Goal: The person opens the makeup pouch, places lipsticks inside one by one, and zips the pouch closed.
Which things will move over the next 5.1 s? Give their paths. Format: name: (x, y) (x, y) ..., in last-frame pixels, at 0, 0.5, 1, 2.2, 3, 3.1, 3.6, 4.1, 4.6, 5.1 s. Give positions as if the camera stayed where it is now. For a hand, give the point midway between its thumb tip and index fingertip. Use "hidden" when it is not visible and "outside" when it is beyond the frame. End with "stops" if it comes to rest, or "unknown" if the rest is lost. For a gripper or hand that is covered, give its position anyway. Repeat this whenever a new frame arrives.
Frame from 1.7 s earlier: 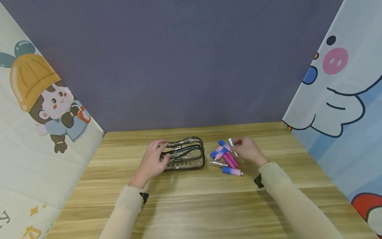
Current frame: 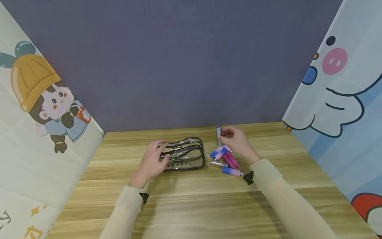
silver lipstick tube: (219, 136) (216, 134) (213, 133) (204, 133) (204, 133) (204, 132) (199, 132) (194, 132) (191, 133) (190, 133)
right hand: (222, 135) (219, 134) (216, 134) (207, 133) (206, 134) (206, 133) (202, 133) (196, 135) (193, 136) (192, 136)

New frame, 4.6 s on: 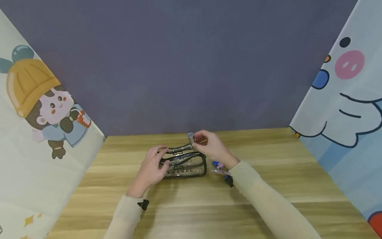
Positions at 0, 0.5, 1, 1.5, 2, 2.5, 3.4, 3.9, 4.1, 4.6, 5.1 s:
silver lipstick tube: (192, 140) (191, 140) (189, 141) (187, 143) (184, 145) (183, 148) (182, 149) (182, 150) (183, 151) (187, 141) (195, 156)
left hand: (169, 155) (169, 155) (170, 155) (170, 155) (169, 155) (170, 155) (170, 155) (170, 156) (170, 156) (176, 147) (177, 145)
right hand: (194, 143) (193, 143) (191, 144) (188, 146) (187, 148) (185, 151) (185, 152) (186, 153) (186, 152) (190, 142) (193, 140)

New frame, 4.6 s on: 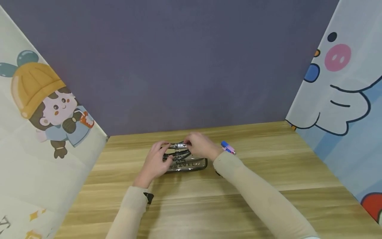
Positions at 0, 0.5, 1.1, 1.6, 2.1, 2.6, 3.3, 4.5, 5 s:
silver lipstick tube: (183, 145) (191, 160) stops
slim clear lipstick tube: (224, 160) (224, 160) (224, 160) (224, 160) (224, 160) (224, 160) (220, 160) (220, 155) (218, 152)
right hand: (186, 146) (189, 144) (194, 142) (211, 137) (223, 145) (224, 151) (227, 163) (221, 160) (220, 156)

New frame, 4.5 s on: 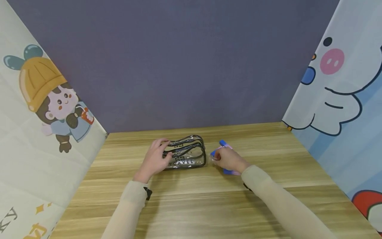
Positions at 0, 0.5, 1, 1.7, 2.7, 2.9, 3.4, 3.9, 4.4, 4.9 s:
slim clear lipstick tube: (214, 158) (213, 154) (212, 152) (209, 145) (202, 135) (200, 134) (195, 130) (191, 128) (188, 129) (186, 131)
right hand: (216, 163) (215, 159) (214, 156) (211, 147) (204, 138) (203, 137) (198, 135) (194, 133) (190, 134) (189, 136)

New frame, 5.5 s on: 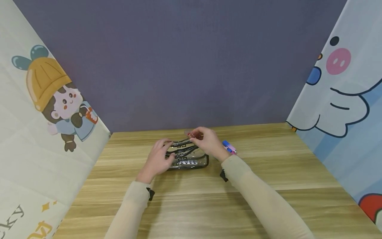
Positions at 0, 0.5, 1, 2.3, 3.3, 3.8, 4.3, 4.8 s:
slim clear lipstick tube: (189, 134) (188, 137) (186, 141) (189, 143) (191, 157) stops
right hand: (192, 138) (190, 141) (188, 144) (189, 144) (194, 135) (205, 136) (214, 139) (223, 145)

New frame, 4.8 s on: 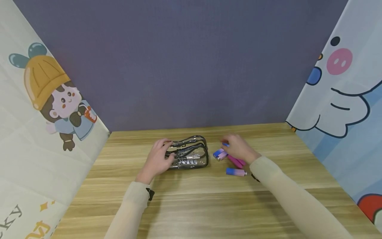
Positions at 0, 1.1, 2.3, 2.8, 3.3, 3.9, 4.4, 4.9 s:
magenta lipstick tube: (240, 161) (235, 155) (234, 154) (234, 150) (233, 147) (229, 144) (226, 141) (221, 138)
right hand: (223, 145) (236, 155) (238, 157) (236, 153) (236, 149) (230, 145) (227, 144) (222, 141)

